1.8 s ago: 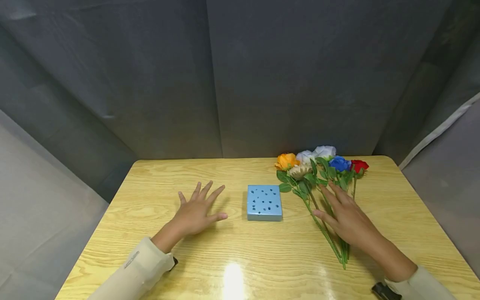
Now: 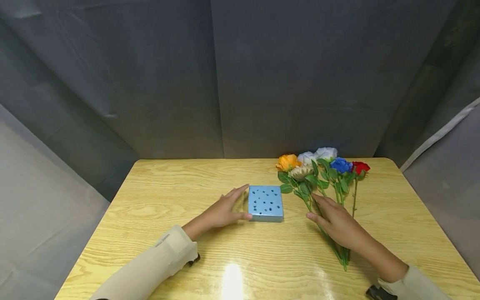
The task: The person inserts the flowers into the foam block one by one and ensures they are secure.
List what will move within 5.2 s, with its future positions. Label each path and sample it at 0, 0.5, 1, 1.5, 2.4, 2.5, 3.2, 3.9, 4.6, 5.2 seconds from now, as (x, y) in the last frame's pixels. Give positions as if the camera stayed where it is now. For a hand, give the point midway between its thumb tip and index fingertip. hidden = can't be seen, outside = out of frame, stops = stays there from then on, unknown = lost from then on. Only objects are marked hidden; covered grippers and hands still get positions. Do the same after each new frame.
orange rose with leafy stem: (299, 189) (299, 189) (299, 189) (299, 189) (297, 189) (297, 189) (296, 188) (293, 187) (291, 188) (288, 183)
right hand: (313, 201) (313, 202) (313, 205) (314, 206) (311, 206) (312, 205) (312, 199) (306, 203) (303, 207) (300, 210)

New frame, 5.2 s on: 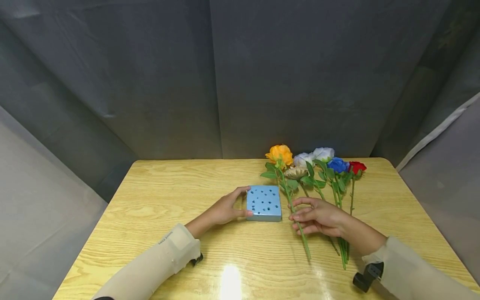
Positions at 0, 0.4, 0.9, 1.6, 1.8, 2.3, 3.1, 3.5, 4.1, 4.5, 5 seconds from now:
orange rose with leafy stem: (285, 182) (284, 179) (285, 168) (285, 154) (284, 149) (279, 139) (270, 125) (269, 119) (262, 123) (259, 127) (257, 134)
right hand: (298, 209) (296, 210) (295, 204) (293, 193) (290, 189) (284, 181) (272, 167) (267, 163) (262, 163) (259, 167) (257, 173)

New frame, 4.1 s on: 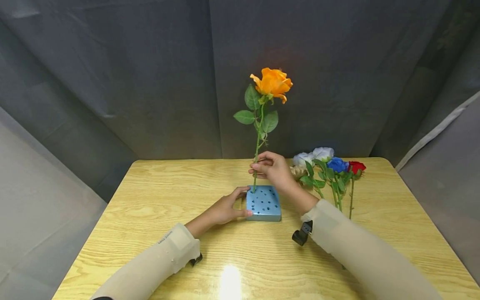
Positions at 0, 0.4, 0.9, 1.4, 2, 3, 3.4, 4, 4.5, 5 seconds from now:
orange rose with leafy stem: (261, 122) (258, 127) (256, 134) stops
right hand: (261, 162) (257, 167) (256, 173) (256, 174) (256, 173) (264, 173) (269, 175) (277, 178) (284, 181) (293, 185)

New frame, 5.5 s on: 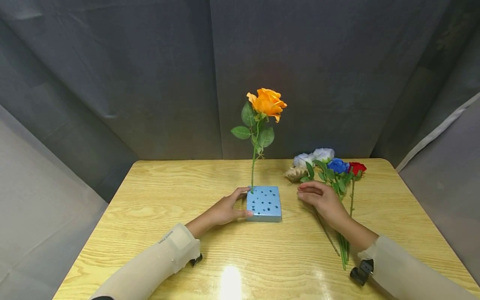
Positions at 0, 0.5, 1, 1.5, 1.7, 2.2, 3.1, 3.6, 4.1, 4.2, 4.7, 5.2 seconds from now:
beige daisy flower: (299, 179) (299, 179) (299, 179) (299, 179) (299, 179) (298, 181) (298, 181) (298, 181) (298, 180) (298, 179) (297, 172) (297, 165)
right hand: (303, 189) (313, 191) (316, 198) (316, 203) (317, 204) (316, 206) (315, 204) (312, 203) (310, 202) (309, 202) (307, 197) (303, 193)

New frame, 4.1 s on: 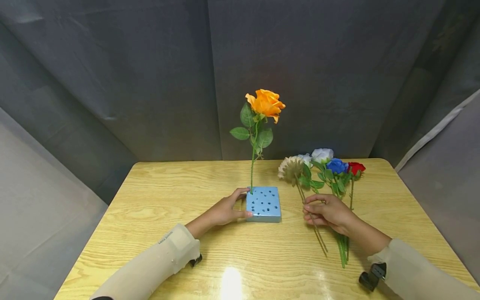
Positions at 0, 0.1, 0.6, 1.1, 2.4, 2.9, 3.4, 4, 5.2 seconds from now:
beige daisy flower: (296, 180) (296, 179) (295, 172) (295, 165) (297, 146) (297, 142) (296, 138) (293, 134) (288, 135)
right hand: (309, 203) (309, 202) (306, 197) (302, 193) (298, 176) (296, 172) (295, 167) (290, 163) (280, 161)

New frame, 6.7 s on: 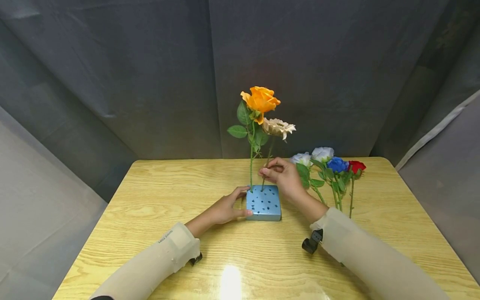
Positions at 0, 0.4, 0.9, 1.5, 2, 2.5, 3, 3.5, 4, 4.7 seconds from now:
beige daisy flower: (272, 144) (272, 145) (272, 145) (272, 145) (282, 147) stops
right hand: (270, 169) (269, 169) (269, 169) (271, 170) (280, 173) (287, 176) (300, 179) (311, 180) (321, 184) (329, 190)

